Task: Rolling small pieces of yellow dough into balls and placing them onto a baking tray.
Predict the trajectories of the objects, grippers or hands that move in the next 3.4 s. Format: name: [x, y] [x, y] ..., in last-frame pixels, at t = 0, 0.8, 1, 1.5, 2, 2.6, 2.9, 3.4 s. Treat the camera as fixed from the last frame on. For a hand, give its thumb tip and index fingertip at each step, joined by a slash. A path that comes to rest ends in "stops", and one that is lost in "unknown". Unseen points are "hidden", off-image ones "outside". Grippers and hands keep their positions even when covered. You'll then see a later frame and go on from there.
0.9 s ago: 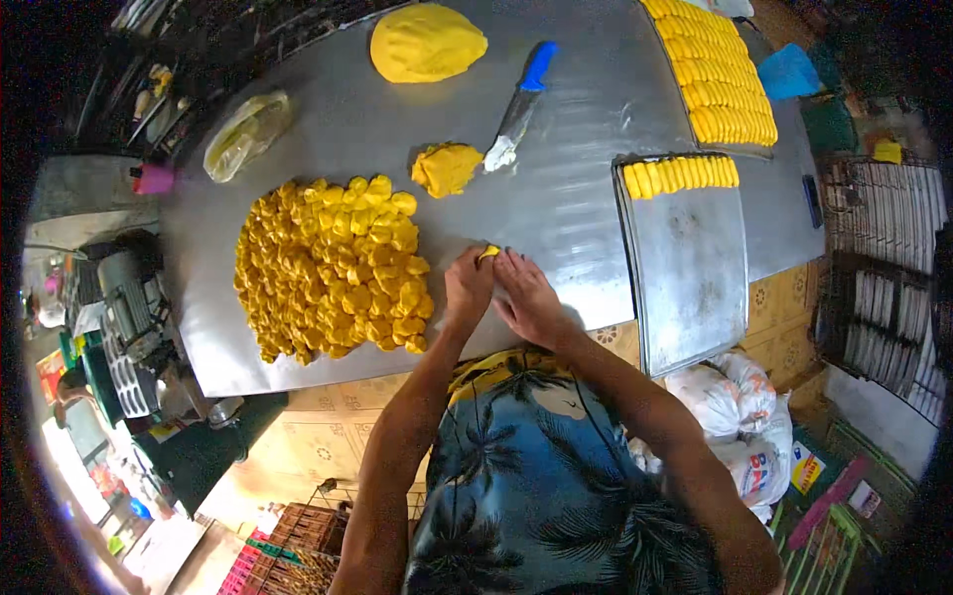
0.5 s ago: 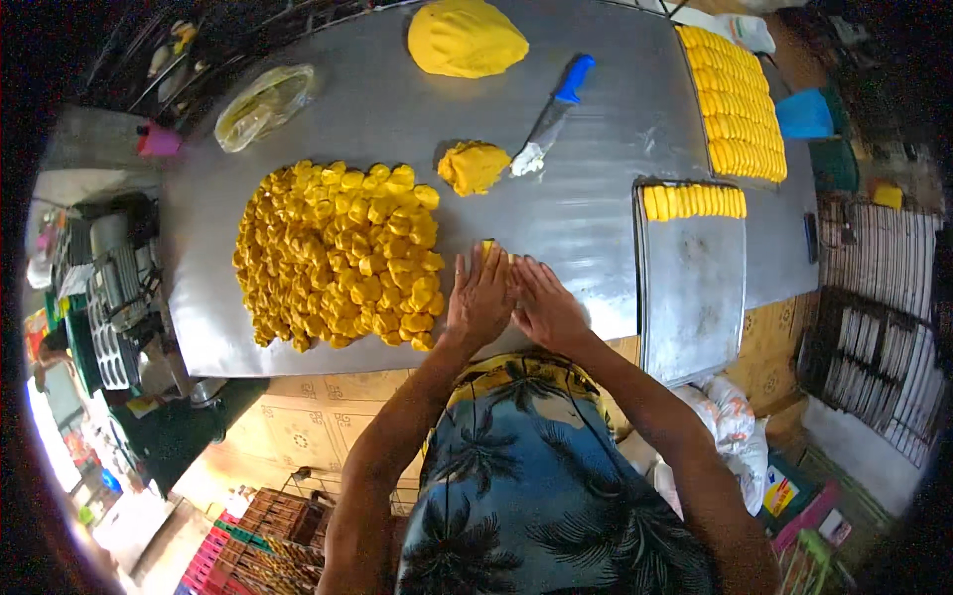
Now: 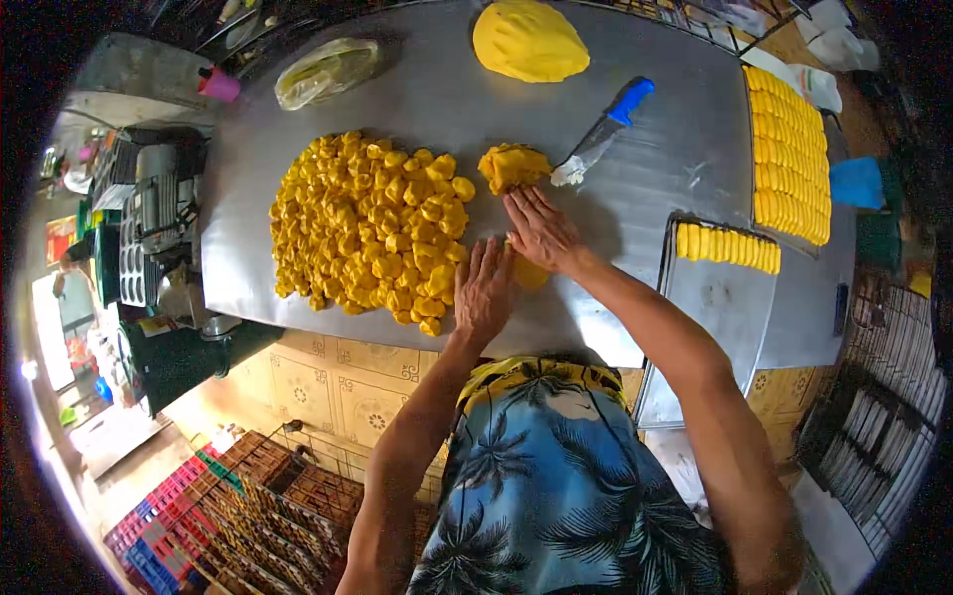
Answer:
small yellow dough piece: [527, 271] [545, 281] [541, 275] [522, 281] [615, 281] [697, 240] [682, 240] [682, 240]
small yellow dough piece: [463, 189] [463, 189] [463, 189] [463, 189] [477, 215] [502, 288] [518, 282] [533, 270]
left hand: [512, 282]/[502, 242] [528, 268]/[529, 234] [539, 280]/[539, 246] [520, 292]/[512, 257] [474, 217]/[476, 205] [498, 293]/[497, 280] [513, 279]/[510, 267] [534, 270]/[533, 256]
right hand: [512, 228]/[509, 197] [545, 321]/[538, 295] [565, 315]/[560, 291] [536, 288]/[527, 270] [617, 296]/[618, 287] [679, 246]/[688, 234] [572, 208]/[583, 173] [525, 309]/[535, 271]

